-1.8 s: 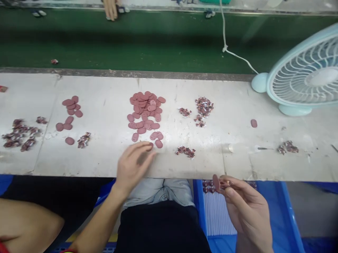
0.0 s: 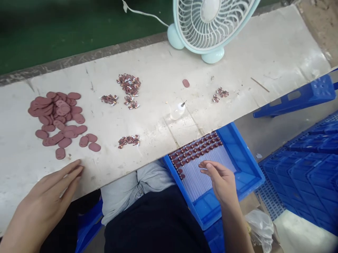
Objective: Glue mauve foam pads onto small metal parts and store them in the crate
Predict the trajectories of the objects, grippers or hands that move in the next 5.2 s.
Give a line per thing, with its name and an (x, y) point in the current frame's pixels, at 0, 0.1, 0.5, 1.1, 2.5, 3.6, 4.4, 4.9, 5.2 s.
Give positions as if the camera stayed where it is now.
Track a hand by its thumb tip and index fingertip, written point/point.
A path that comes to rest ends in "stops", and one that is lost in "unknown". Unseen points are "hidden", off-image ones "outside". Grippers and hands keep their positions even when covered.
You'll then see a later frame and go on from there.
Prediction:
clear plastic glue bottle: (177, 112) (177, 112) (175, 113) (150, 163) (144, 164) (166, 123) stops
metal part with mauve pad attached: (203, 166) (200, 164) (165, 188) hidden hidden hidden hidden hidden hidden
mauve oval foam pad: hidden (79, 166) (68, 176) (105, 178) (101, 177) (95, 177) (99, 181) (104, 176) (160, 160)
small shiny metal part: hidden hidden hidden hidden hidden (130, 151) (102, 178) (107, 173) (165, 159)
right hand: (207, 166)/(204, 163) (206, 163)/(202, 161) (182, 101)/(164, 103) (122, 171)/(123, 159) (125, 160)/(127, 154) (126, 157)/(133, 148) (103, 183)/(101, 178) (109, 177)/(105, 170) (165, 163)/(168, 155)

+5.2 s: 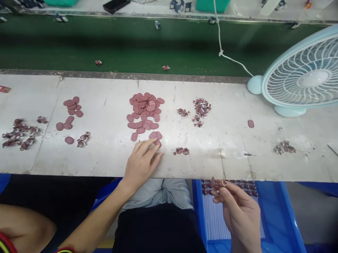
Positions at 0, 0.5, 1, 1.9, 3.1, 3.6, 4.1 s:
clear plastic glue bottle: (235, 153) (235, 153) (235, 153) (234, 156) hidden hidden (232, 195)
mauve oval foam pad: (213, 183) (209, 203) (207, 200) hidden hidden hidden hidden
small shiny metal part: (219, 185) (210, 203) (207, 199) hidden hidden hidden hidden
mauve oval foam pad: (158, 143) (161, 152) (166, 159) (181, 180) (186, 184) stops
right hand: (220, 190)/(223, 183) (211, 204)/(211, 203) (205, 200)/(206, 198) (245, 150)/(232, 148) unknown

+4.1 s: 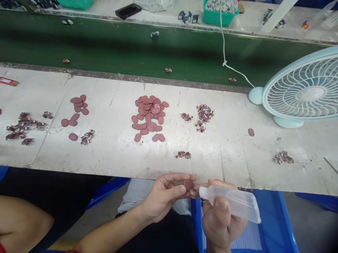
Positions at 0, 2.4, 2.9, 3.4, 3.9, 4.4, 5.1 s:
clear plastic glue bottle: (231, 202) hidden hidden (215, 152) stops
mauve oval foam pad: (188, 185) hidden hidden (157, 156) (182, 194) (200, 203) (199, 205)
small shiny metal part: (66, 61) (66, 61) (79, 54) (102, 42) (189, 203) (200, 202) (198, 202)
small shiny metal part: (168, 70) (179, 91) hidden hidden hidden hidden hidden
left hand: (187, 187)/(190, 177) (157, 160)/(162, 154) unknown
right hand: (217, 195)/(216, 183) (188, 106)/(191, 104) (94, 58)/(97, 52) (104, 55)/(106, 62) (193, 210)/(188, 196) (207, 208)/(199, 195) (204, 210)/(200, 200)

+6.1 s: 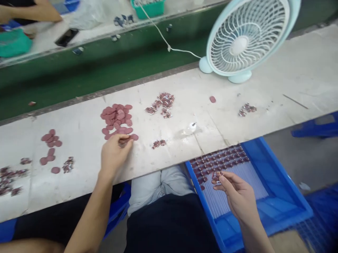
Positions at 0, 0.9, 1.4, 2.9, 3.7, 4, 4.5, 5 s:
clear plastic glue bottle: (187, 131) (187, 131) (187, 131) (198, 141) (192, 157) (189, 167) (186, 170) (206, 130)
mauve oval foam pad: (215, 178) (209, 188) (207, 192) hidden hidden hidden hidden hidden
small shiny metal part: (217, 177) (209, 188) (207, 191) hidden hidden hidden hidden hidden
mauve oval foam pad: (127, 139) (134, 149) (136, 150) (160, 164) (162, 165) (162, 166) (162, 166) (152, 165)
left hand: (132, 140)/(129, 136) (136, 151)/(137, 141) (139, 152)/(137, 143) (154, 164)/(158, 156) (155, 166)/(161, 158) (154, 166)/(161, 159) (154, 166)/(162, 159) (144, 165)/(150, 158)
right hand: (220, 177)/(219, 173) (206, 188)/(208, 186) (204, 192)/(205, 192) (195, 134)/(181, 137) unknown

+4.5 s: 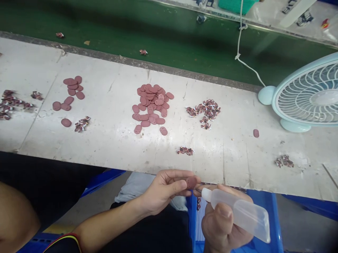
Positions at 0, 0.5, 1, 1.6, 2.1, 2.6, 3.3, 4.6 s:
clear plastic glue bottle: (238, 212) (242, 162) stops
mauve oval foam pad: (191, 182) (183, 177) (160, 159) (156, 151) (180, 173) (185, 179) (187, 181) (209, 207)
small shiny metal part: (144, 52) (144, 52) (144, 52) (164, 90) (190, 174) (198, 182) (201, 185) (215, 209)
mauve oval foam pad: (164, 131) (164, 131) (164, 131) (164, 131) (164, 131) (164, 131) (164, 131) (181, 133)
left hand: (189, 182)/(194, 175) (180, 176)/(186, 170) (157, 156)/(164, 153) (153, 152)/(159, 147) (177, 175)/(179, 167) (180, 182)/(180, 183) (183, 184)/(183, 185) (186, 138)/(184, 134)
right hand: (219, 198)/(223, 186) (254, 167)/(240, 157) (159, 49)/(161, 56) (168, 96)/(169, 96) (185, 174)/(182, 173) (189, 185)/(185, 174) (191, 186)/(188, 179) (207, 205)/(207, 203)

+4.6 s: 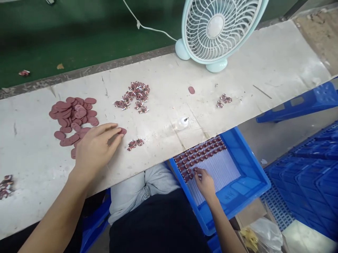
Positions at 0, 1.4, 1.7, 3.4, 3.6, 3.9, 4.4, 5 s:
clear plastic glue bottle: (182, 124) (179, 125) (169, 149) hidden (165, 167) (159, 169) (180, 124) hidden
mauve oval foam pad: (123, 131) (124, 170) (130, 173) (128, 173) (129, 173) (129, 173) (123, 170) (93, 167)
left hand: (120, 135)/(121, 131) (114, 175)/(121, 160) (126, 185)/(125, 165) (120, 177)/(124, 165) (120, 178)/(125, 166) (121, 179)/(126, 167) (114, 175)/(115, 166) (74, 173)/(84, 162)
right hand: (194, 172)/(195, 170) (185, 117)/(170, 117) (168, 146)/(157, 146) unknown

